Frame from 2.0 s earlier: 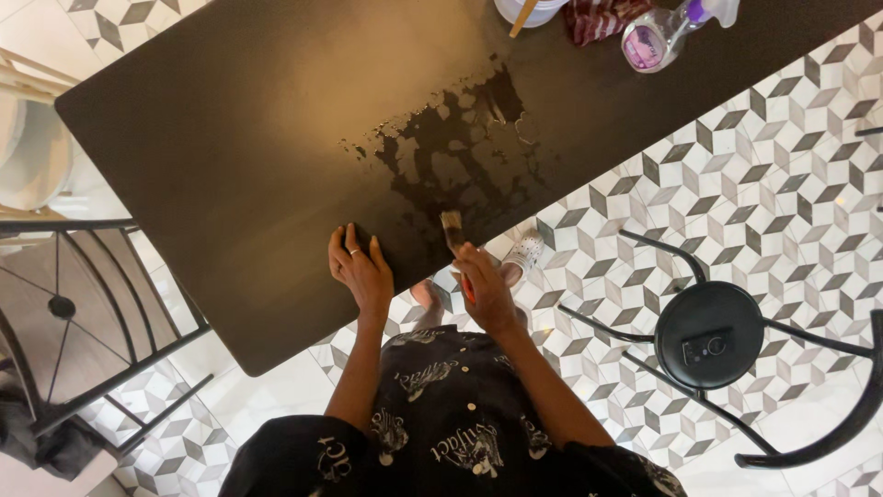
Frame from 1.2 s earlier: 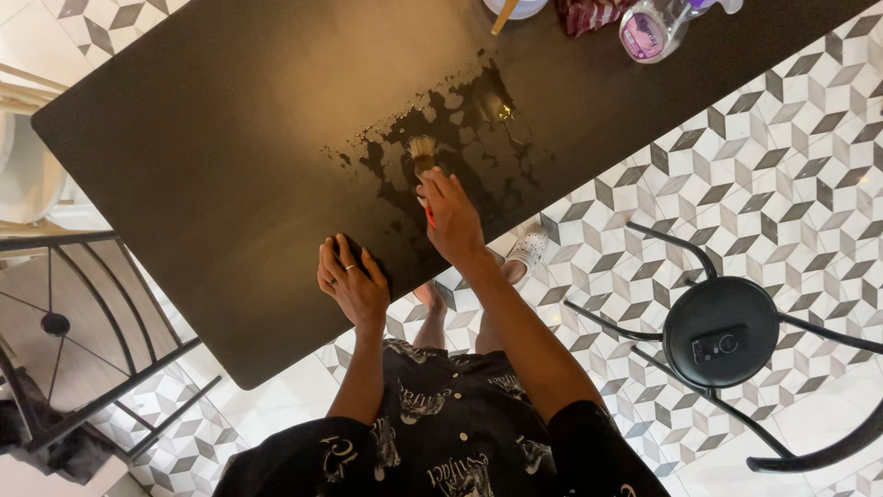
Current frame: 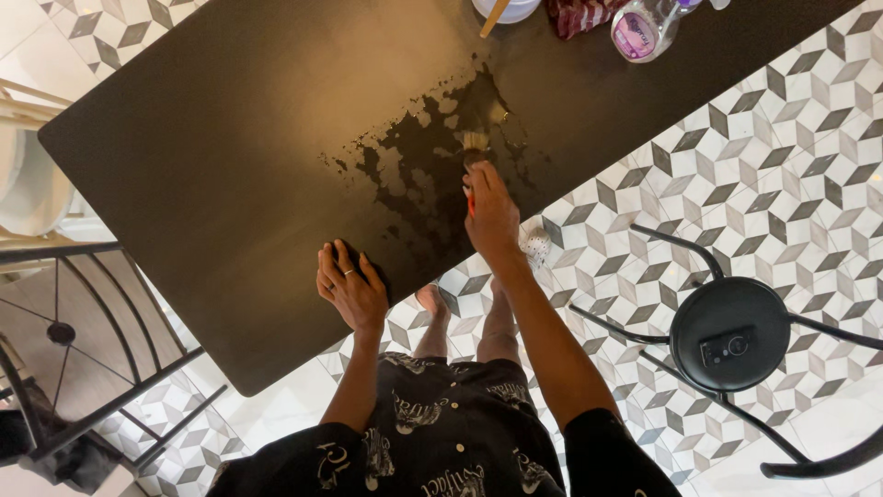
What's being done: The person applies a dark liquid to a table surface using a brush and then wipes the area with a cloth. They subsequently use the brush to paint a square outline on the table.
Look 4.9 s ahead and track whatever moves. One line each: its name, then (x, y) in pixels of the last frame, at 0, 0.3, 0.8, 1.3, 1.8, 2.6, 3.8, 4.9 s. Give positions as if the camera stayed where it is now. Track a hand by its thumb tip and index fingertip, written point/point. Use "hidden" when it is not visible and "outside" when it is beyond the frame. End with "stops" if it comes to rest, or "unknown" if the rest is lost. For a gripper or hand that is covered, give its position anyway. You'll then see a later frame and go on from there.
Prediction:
paintbrush with orange-tipped handle: (473, 171) (476, 169) (479, 243) (498, 152) (532, 205) (439, 282) (352, 185) (473, 104)
right hand: (475, 201)/(472, 169) (475, 200)/(471, 172) (476, 274)/(475, 251) (498, 183)/(496, 158) (525, 226)/(528, 214) (429, 312)/(429, 295) (360, 211)/(353, 207) (479, 125)/(473, 112)

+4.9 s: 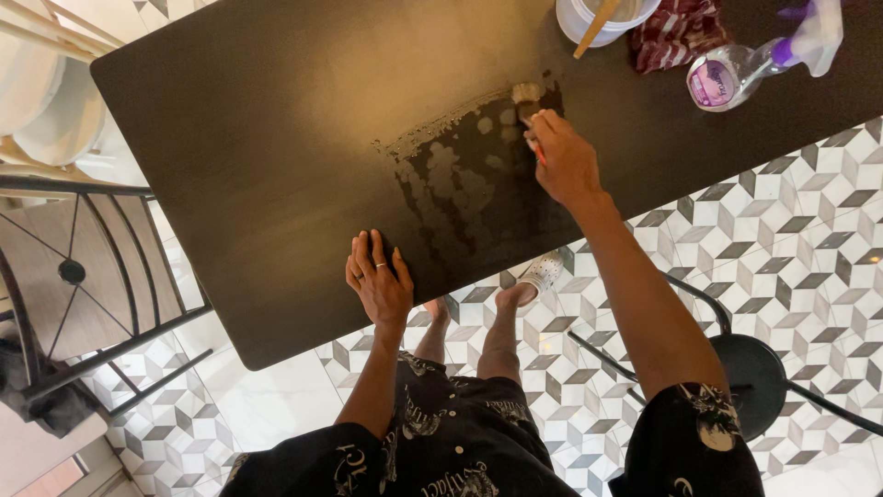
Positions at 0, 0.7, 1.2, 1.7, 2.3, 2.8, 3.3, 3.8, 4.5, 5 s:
paintbrush with orange-tipped handle: (533, 123) (431, 179) (460, 194) (535, 162) (433, 211) (508, 195) (546, 207) (455, 256) (500, 264) (619, 160)
left hand: (396, 251)/(372, 233) (397, 252)/(373, 234) (397, 253)/(373, 236) (397, 251)/(373, 233) (398, 250)/(375, 232) (397, 251)/(374, 233) (397, 250)/(373, 231) (399, 250)/(376, 232) (406, 245)/(383, 226) (381, 235)/(362, 226)
right hand: (534, 144)/(532, 130) (427, 210)/(421, 194) (472, 224)/(461, 213) (530, 184)/(535, 164) (432, 241)/(426, 232) (520, 223)/(510, 210) (532, 223)/(543, 203) (449, 290)/(447, 271) (501, 279)/(499, 267) (634, 170)/(625, 161)

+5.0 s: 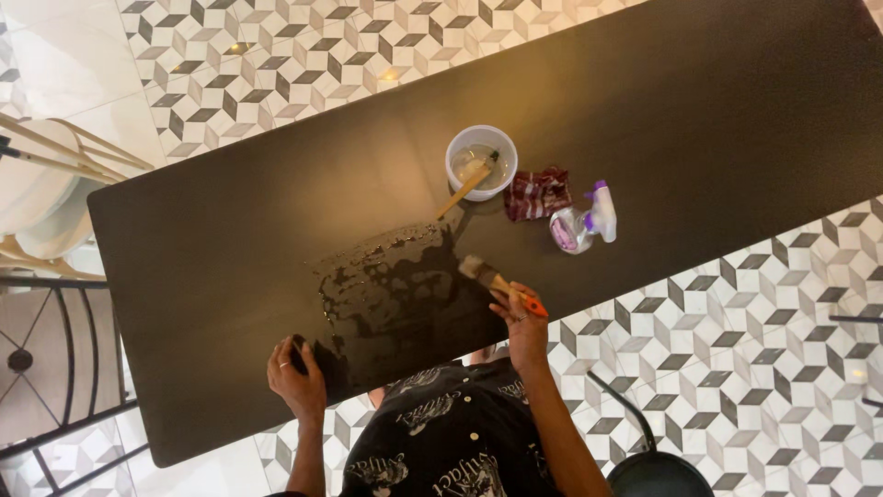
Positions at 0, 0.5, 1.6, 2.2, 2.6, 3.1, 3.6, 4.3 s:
paintbrush with orange-tipped handle: (502, 286) (547, 175) (515, 175) stops
maroon striped cloth: (537, 193) (537, 193) (535, 204) (520, 264) (497, 288) (440, 317) (397, 347) (379, 354)
left hand: (305, 345)/(289, 338) (444, 306)/(439, 299) (480, 291)/(477, 287) (521, 284)/(481, 254) (482, 282)/(472, 267) (420, 316)/(428, 300) (399, 344)/(361, 304) (382, 370)/(371, 345)
right hand: (517, 294)/(513, 284) (540, 190)/(545, 180) (537, 226)/(536, 215) (536, 250)/(528, 241) (510, 263)/(491, 261) (449, 299)/(429, 305) (404, 317)/(404, 324) (388, 360)/(382, 338)

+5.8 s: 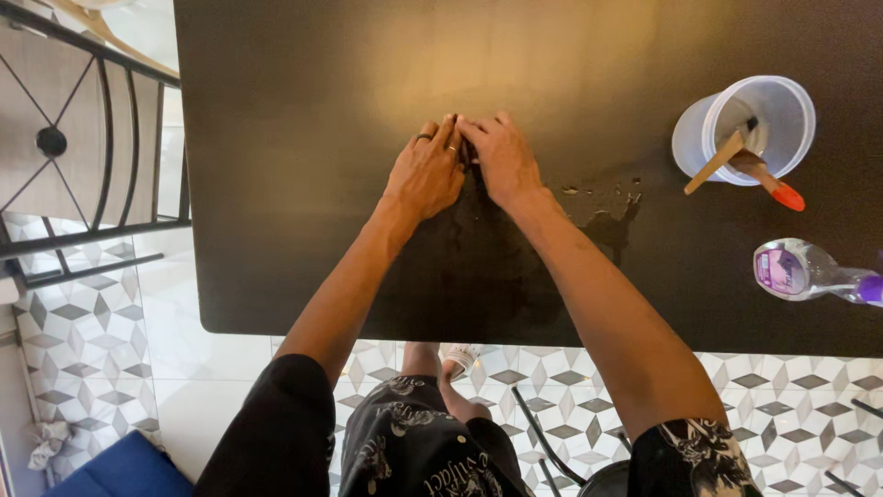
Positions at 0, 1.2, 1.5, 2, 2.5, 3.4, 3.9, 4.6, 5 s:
maroon striped cloth: (466, 149) (459, 181) (459, 216) (473, 274) (465, 293) (466, 179) (504, 151) (500, 228) (498, 299)
left hand: (455, 168)/(455, 122) (443, 194)/(453, 160) (444, 228)/(454, 197) (460, 281)/(461, 250) (451, 301)/(460, 279) (459, 194)/(455, 166) (489, 163)/(494, 136) (485, 237)/(497, 217) (482, 309)/(495, 288)
right hand: (477, 155)/(462, 121) (479, 182)/(456, 161) (475, 220)/(455, 199) (484, 274)/(465, 254) (490, 306)/(467, 281) (474, 170)/(461, 163) (514, 149)/(499, 133) (516, 230)/(502, 215) (514, 297)/(496, 287)

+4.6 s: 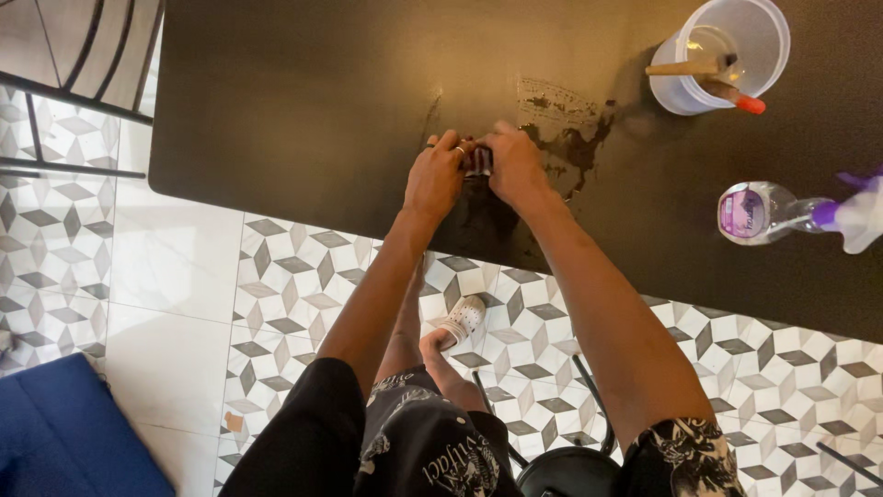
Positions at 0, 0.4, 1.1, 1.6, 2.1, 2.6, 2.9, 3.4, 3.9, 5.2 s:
maroon striped cloth: (476, 160) (465, 234) (469, 230) (462, 127) (485, 87) (531, 101) (530, 113) (519, 169) (515, 231) (530, 95)
left hand: (460, 166)/(474, 147) (447, 241)/(463, 221) (462, 246)/(462, 214) (455, 133)/(455, 113) (486, 100)/(481, 70) (515, 98)/(536, 81) (515, 107)/(523, 105) (503, 167)/(516, 162) (496, 231)/(507, 223) (522, 101)/(527, 86)
right hand: (492, 166)/(480, 147) (481, 235)/(464, 221) (478, 225)/(462, 211) (469, 120)/(459, 116) (485, 77)/(484, 79) (545, 93)/(537, 88) (546, 107)/(534, 96) (534, 164)/(525, 155) (531, 234)/(516, 221) (538, 86)/(527, 80)

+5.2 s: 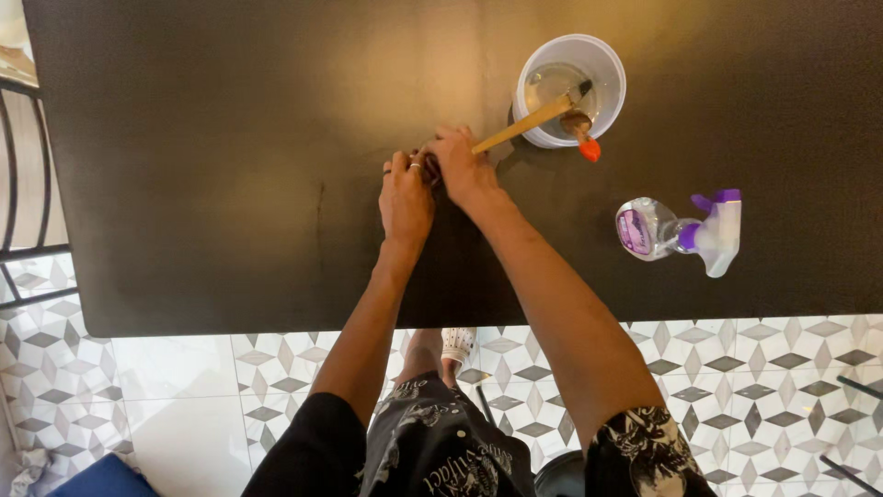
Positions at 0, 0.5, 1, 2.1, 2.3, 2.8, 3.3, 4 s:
maroon striped cloth: (430, 168) (480, 156) (491, 222) (446, 285) (445, 292) (437, 276) (432, 261) (410, 155)
left hand: (423, 177)/(424, 162) (461, 165)/(473, 139) (469, 232)/(487, 212) (431, 277)/(448, 274) (420, 289)/(445, 266) (433, 304)/(425, 263) (418, 275)/(414, 249) (392, 160)/(389, 136)
right hand: (436, 157)/(425, 154) (491, 155)/(481, 136) (505, 223)/(492, 210) (452, 295)/(461, 270) (441, 297)/(456, 267) (459, 266)/(470, 251) (440, 263)/(445, 234) (413, 168)/(420, 136)

